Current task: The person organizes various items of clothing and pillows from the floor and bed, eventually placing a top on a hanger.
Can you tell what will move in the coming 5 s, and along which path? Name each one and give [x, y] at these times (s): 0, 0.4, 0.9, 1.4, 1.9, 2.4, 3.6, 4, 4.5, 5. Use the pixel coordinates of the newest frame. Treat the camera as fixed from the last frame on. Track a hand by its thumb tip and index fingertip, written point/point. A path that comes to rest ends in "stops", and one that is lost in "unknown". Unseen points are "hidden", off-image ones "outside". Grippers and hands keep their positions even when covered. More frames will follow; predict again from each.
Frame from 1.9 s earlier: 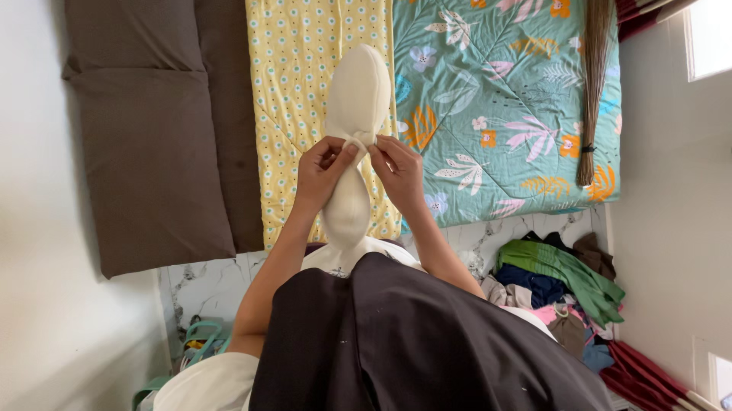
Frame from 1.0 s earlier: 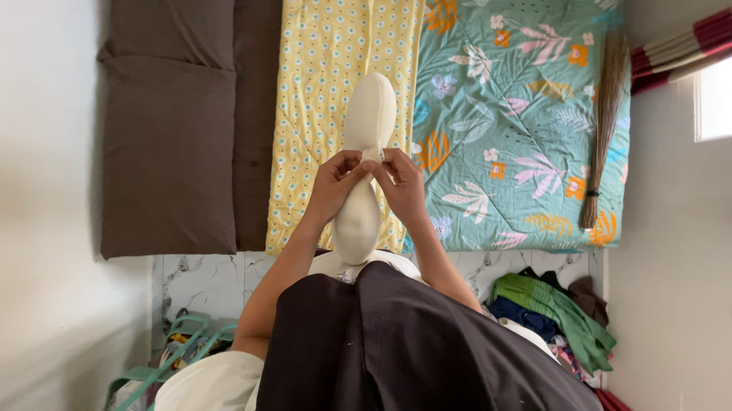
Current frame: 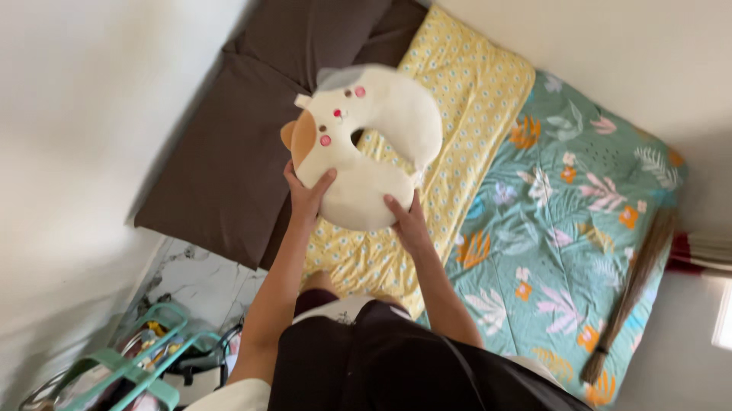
cream cat neck pillow: [366, 148] [350, 104] [327, 4] stops
left hand: [330, 172]/[298, 158] [295, 173]/[276, 160] [280, 197]/[267, 183] [370, 216]/[371, 199] outside outside outside outside outside outside
right hand: [389, 197]/[399, 181] [359, 111]/[372, 98] [343, 87]/[344, 96] [469, 278]/[464, 271] outside outside outside outside outside outside

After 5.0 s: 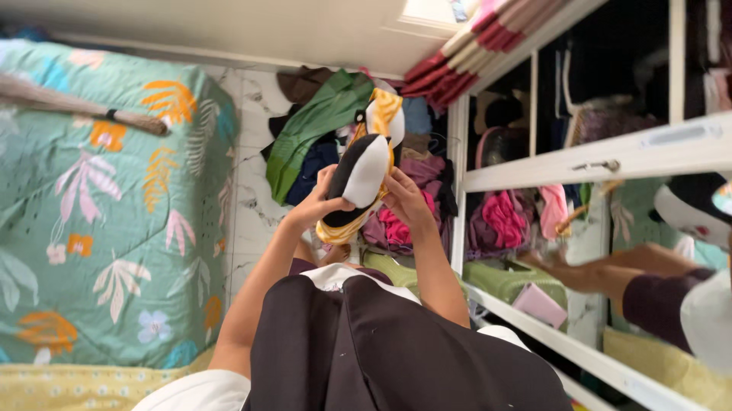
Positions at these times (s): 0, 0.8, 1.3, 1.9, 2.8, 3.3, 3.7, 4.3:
panda neck pillow: [363, 169] [303, 198] [303, 198] [264, 213] outside outside outside outside
yellow patterned sash: [372, 143] [420, 141] [381, 164] stops
left hand: [352, 206]/[348, 164] [189, 203]/[191, 190] [249, 208]/[246, 201] [218, 261]/[217, 265] outside outside outside outside
right hand: [387, 180]/[380, 173] [496, 122]/[496, 122] [328, 191]/[332, 171] [274, 235]/[270, 217] [206, 358]/[199, 346] outside outside outside

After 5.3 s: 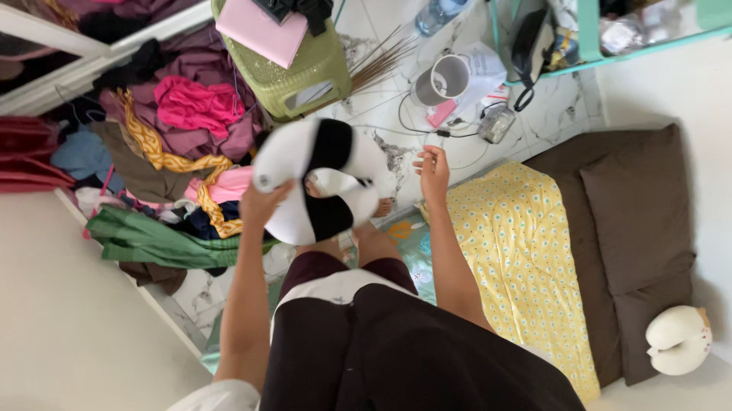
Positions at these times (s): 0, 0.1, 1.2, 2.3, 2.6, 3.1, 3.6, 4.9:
panda neck pillow: [320, 179] [277, 166] [224, 177] [199, 259] [187, 286] [212, 294] [227, 292] [197, 334]
stick broom: [375, 66] [375, 66] [337, 119] outside [224, 166] [320, 62] [302, 62] [317, 61]
left hand: [291, 184]/[275, 181] [252, 177]/[243, 180] [224, 195]/[219, 200] [203, 286]/[177, 288] [185, 308]/[159, 306] [193, 309]/[169, 306] [211, 303]/[185, 299] [227, 269]/[237, 216]
right hand: [429, 152]/[427, 147] [409, 146]/[407, 143] [312, 128]/[315, 130] [436, 178]/[433, 171] [381, 236]/[386, 223] [411, 221]/[417, 212] [394, 252]/[392, 237] [394, 254]/[382, 244]

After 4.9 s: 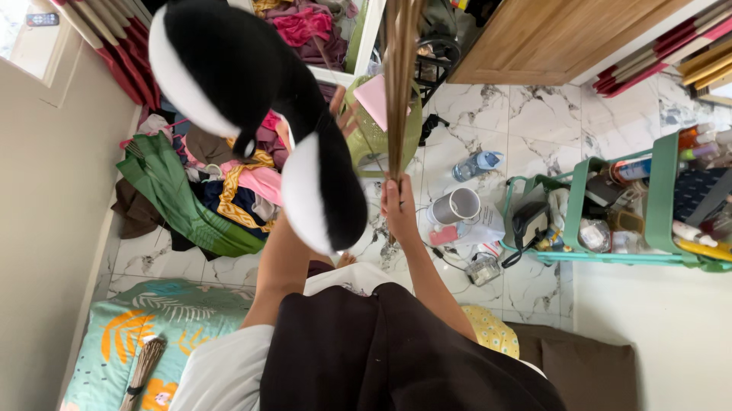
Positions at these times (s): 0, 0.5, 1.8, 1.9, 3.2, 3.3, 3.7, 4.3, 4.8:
panda neck pillow: [263, 114] [272, 76] [373, 94] [387, 97] [371, 76] [372, 75] [422, 97] [381, 78] [345, 75]
stick broom: [398, 91] [388, 105] [371, 95] [375, 101] [400, 175] [400, 174] [455, 148] [533, 111] [479, 97]
left hand: [291, 118]/[321, 95] [239, 85]/[265, 71] [297, 87]/[314, 74] [305, 91]/[318, 78] [278, 55]/[297, 49] [281, 55]/[299, 47] [337, 85]/[348, 82] [340, 93]/[326, 77] [314, 99]/[296, 87]
right hand: [391, 183]/[386, 176] [386, 195]/[390, 181] [380, 187]/[385, 186] [381, 185]/[385, 184] [392, 183]/[400, 171] [390, 182]/[399, 171] [389, 184]/[393, 185] [484, 198]/[481, 198] [452, 206]/[453, 209]

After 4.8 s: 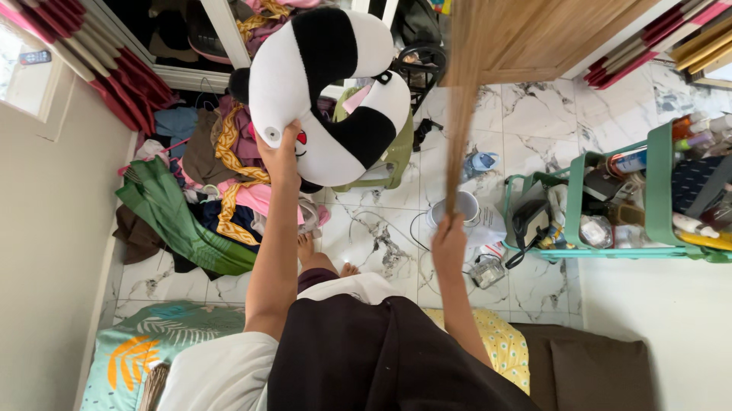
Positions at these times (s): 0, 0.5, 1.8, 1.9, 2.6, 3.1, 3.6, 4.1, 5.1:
panda neck pillow: [325, 97] [327, 112] [280, 79] [263, 77] [200, 72] [209, 81] [290, 96] [315, 98] [286, 89]
stick broom: [461, 108] [425, 113] [356, 126] [442, 128] [389, 137] [370, 143] [341, 114] [444, 113] [418, 111]
left hand: [296, 123]/[277, 112] [306, 130]/[280, 116] [249, 116]/[240, 109] [240, 116]/[233, 109] [191, 111]/[184, 100] [202, 115]/[196, 105] [280, 113]/[250, 103] [268, 123]/[256, 108] [258, 116]/[229, 101]
right hand: [442, 218]/[444, 220] [439, 217]/[445, 221] [421, 233]/[427, 235] [439, 229]/[441, 231] [424, 244]/[430, 247] [412, 251]/[417, 233] [412, 218]/[416, 209] [444, 220]/[448, 214] [432, 216]/[435, 208]

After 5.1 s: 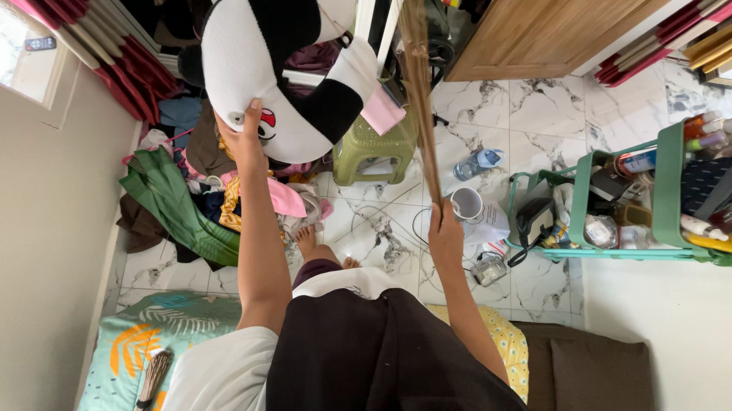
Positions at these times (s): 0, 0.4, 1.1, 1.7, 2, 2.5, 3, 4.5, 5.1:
panda neck pillow: [286, 78] [271, 74] [292, 101] [280, 110] [291, 126] [320, 138] [330, 145] [325, 112] [426, 201]
stick broom: [421, 103] [387, 124] [401, 106] [418, 111] [406, 117] [367, 130] [432, 147] [354, 171] [354, 171]
left hand: [257, 105]/[228, 89] [260, 97]/[220, 85] [291, 135]/[298, 116] [287, 158]/[303, 155] [302, 168]/[318, 172] [319, 183]/[336, 189] [322, 175]/[340, 175] [270, 119]/[257, 96] [366, 120]/[390, 149]
right hand: [433, 211]/[437, 203] [414, 229]/[418, 217] [423, 210]/[429, 202] [461, 206]/[468, 195] [463, 194]/[471, 191] [449, 208]/[457, 197] [464, 230]/[471, 229] [370, 139]/[396, 124] [500, 250]/[495, 244]

